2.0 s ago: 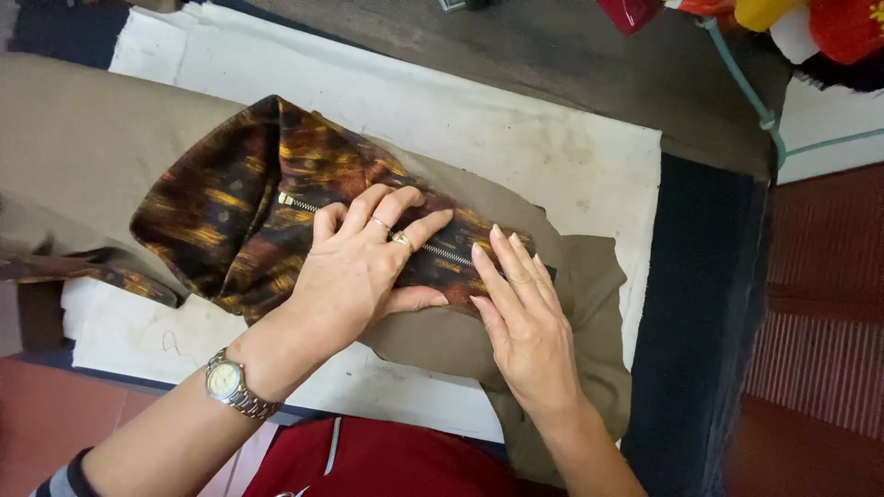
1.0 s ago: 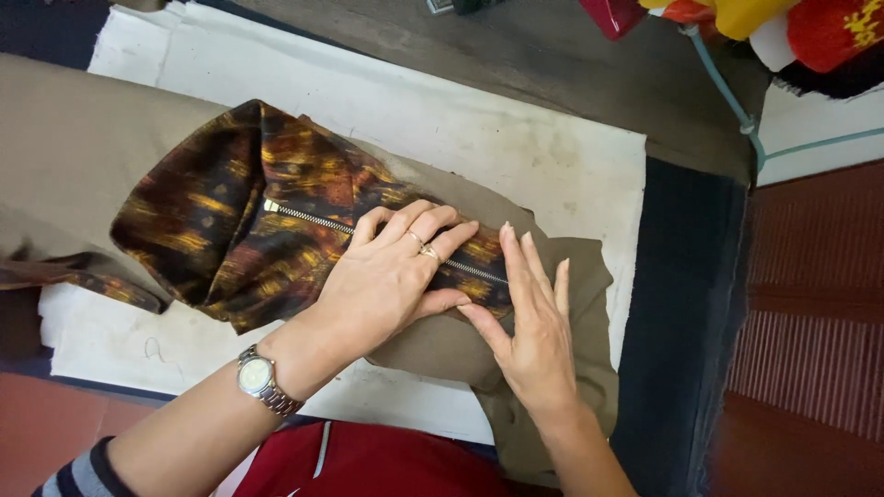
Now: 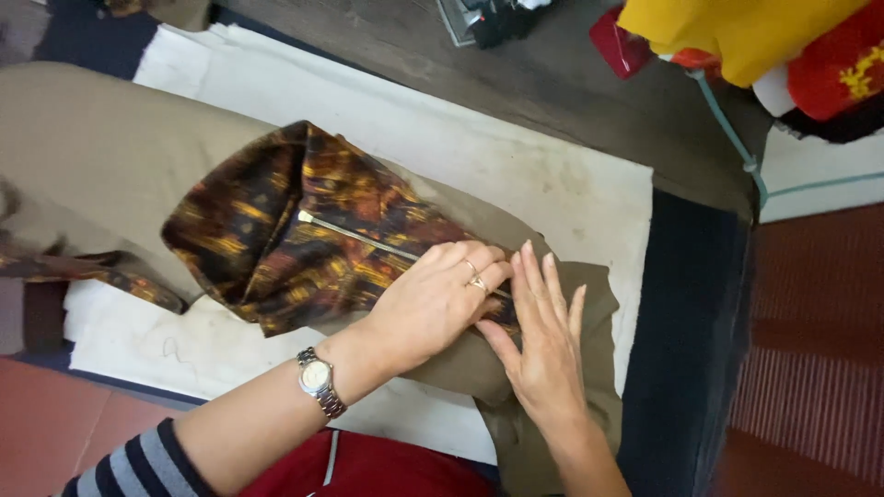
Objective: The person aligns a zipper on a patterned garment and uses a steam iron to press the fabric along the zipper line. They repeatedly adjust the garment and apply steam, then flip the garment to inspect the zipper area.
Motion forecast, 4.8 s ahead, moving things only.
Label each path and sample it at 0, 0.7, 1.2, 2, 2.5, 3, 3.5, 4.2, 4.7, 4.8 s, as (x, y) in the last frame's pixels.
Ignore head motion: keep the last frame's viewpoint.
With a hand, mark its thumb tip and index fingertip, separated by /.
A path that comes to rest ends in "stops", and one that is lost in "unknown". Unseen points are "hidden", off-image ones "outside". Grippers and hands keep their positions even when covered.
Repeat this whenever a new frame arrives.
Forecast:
left hand: (490, 299)/(508, 268) (500, 324)/(506, 262) (461, 281)/(470, 254) (446, 313)/(449, 220) (462, 283)/(483, 241) (433, 282)/(443, 249) (434, 322)/(445, 244) (432, 279)/(420, 270) (422, 292)/(405, 222) (425, 301)/(407, 221)
right hand: (482, 322)/(514, 259) (507, 307)/(529, 242) (474, 311)/(483, 253) (464, 307)/(467, 255) (466, 314)/(472, 259) (465, 315)/(464, 261) stops

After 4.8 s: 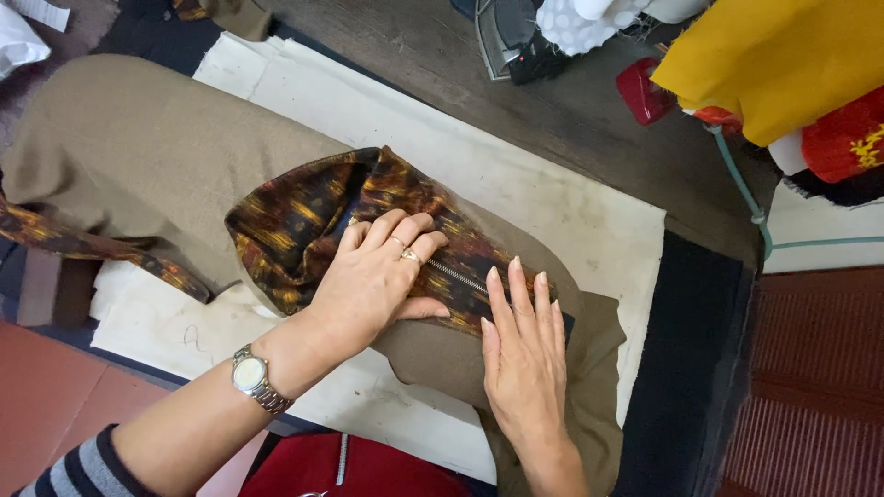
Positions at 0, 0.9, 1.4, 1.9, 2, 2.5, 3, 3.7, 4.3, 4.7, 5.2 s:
left hand: (451, 313)/(442, 236) (467, 295)/(473, 246) (514, 340)/(525, 265) (517, 345)/(541, 290) (519, 345)/(544, 290) (513, 345)/(520, 294) (507, 345)/(522, 292) (511, 345)/(518, 293) (495, 338)/(507, 287) (499, 340)/(506, 289) (487, 334)/(502, 298)
right hand: (487, 325)/(491, 274) (487, 323)/(492, 274) (494, 323)/(518, 270) (597, 325)/(620, 278) (588, 310)/(613, 254) (500, 305)/(516, 254) (493, 305)/(512, 254) (516, 300)/(536, 248) (472, 305)/(498, 250) (472, 304)/(497, 250) (486, 299)/(498, 247)

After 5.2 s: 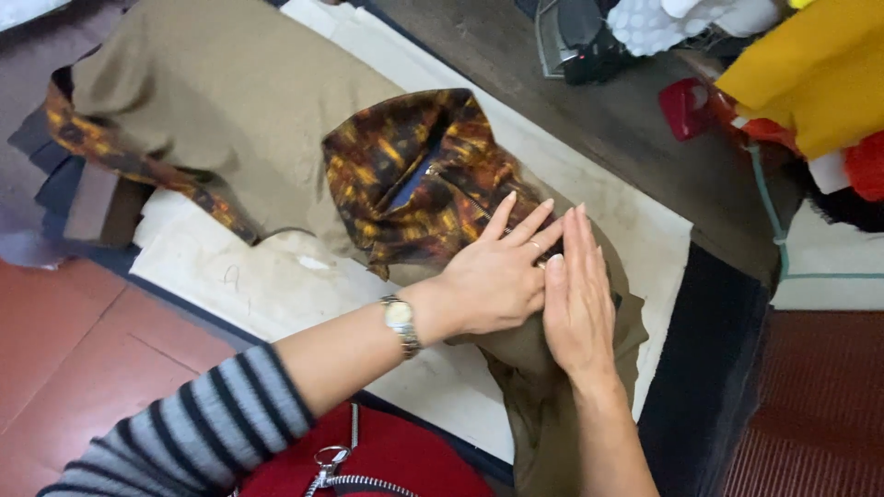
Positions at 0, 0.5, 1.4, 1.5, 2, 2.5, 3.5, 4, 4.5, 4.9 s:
left hand: (545, 298)/(560, 267) (514, 289)/(535, 241) (544, 301)/(569, 266) (544, 305)/(568, 270) (515, 310)/(521, 296) (514, 309)/(512, 307) (455, 281)/(455, 269) (489, 257)/(479, 253) (511, 272)/(503, 252) (533, 291)/(552, 255)
right hand: (554, 261)/(567, 215) (525, 269)/(553, 218) (589, 274)/(573, 229) (610, 258)/(589, 207) (555, 266)/(520, 229) (540, 275)/(526, 221) (533, 282)/(513, 231) (532, 285)/(514, 232) (528, 286)/(528, 218) (522, 302)/(539, 207)

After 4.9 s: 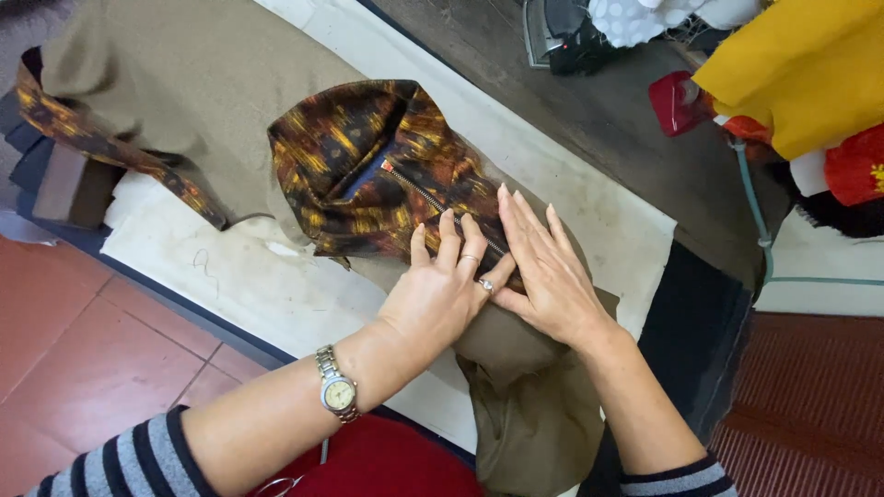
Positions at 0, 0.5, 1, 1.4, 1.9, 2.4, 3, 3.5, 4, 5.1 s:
left hand: (490, 283)/(510, 248) (484, 288)/(505, 266) (484, 287)/(500, 264) (479, 289)/(486, 268) (456, 292)/(462, 268) (457, 293)/(460, 269) (451, 296)/(457, 274) (451, 303)/(455, 279) stops
right hand: (477, 294)/(496, 199) (474, 218)/(439, 191) (483, 203)/(459, 175) (478, 227)/(440, 199) (456, 244)/(434, 201) (451, 248)/(427, 210) (448, 252)/(422, 218) stops

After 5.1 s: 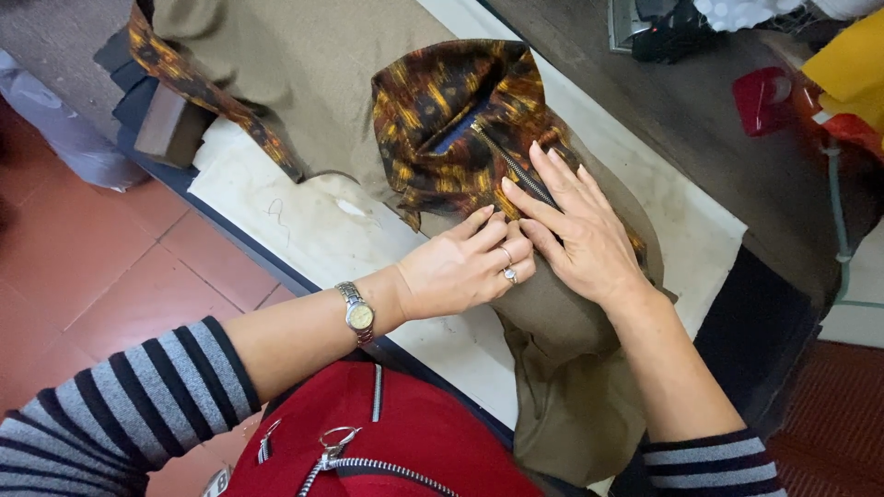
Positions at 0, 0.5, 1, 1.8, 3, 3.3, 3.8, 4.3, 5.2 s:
olive garment with patterned zip collar: (461, 142) (462, 142) (461, 140) (461, 141) (472, 124) (472, 124) (483, 128) (477, 134) (489, 139)
left hand: (518, 272)/(527, 249) (518, 270)/(526, 249) (518, 270)/(526, 249) (518, 272)/(523, 249) (474, 214)/(470, 212) (532, 203)/(563, 175) (533, 200)/(559, 157) (574, 251)/(554, 235) (604, 258)/(616, 243)

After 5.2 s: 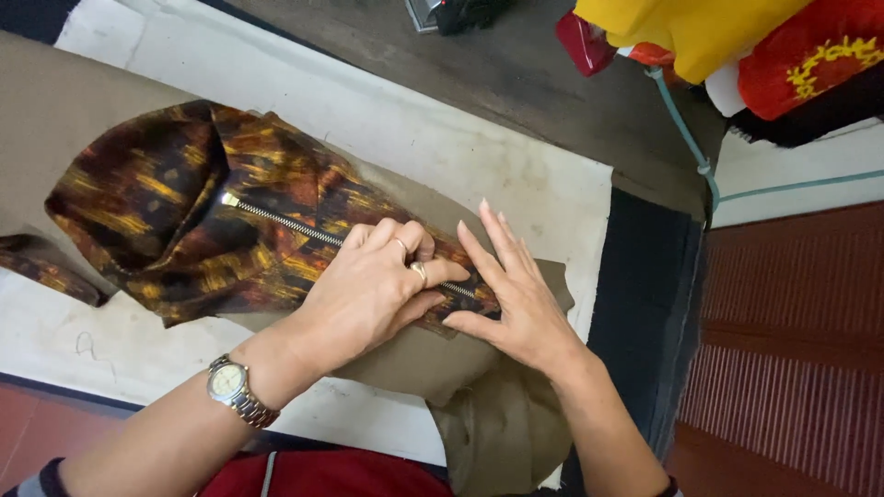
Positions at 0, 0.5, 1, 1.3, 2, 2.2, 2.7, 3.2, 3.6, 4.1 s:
steam iron with red knob: (453, 15) (453, 15) (453, 15) (453, 15) outside outside (594, 197) (663, 341) (602, 366) (613, 384)
left hand: (439, 299)/(446, 279) (464, 308)/(449, 288) (461, 314)/(465, 286) (469, 322)/(486, 296) (405, 210)/(408, 235) (412, 224)/(418, 250) (465, 309)/(482, 282) (463, 311)/(453, 263) (461, 325)/(454, 263) (472, 310)/(475, 280)
right hand: (438, 326)/(459, 226) (442, 336)/(463, 228) (476, 302)/(497, 235) (515, 145)/(502, 118) outside outside (613, 139)/(611, 172) (720, 316)/(741, 379) (634, 363)/(640, 374) (625, 376)/(639, 387)

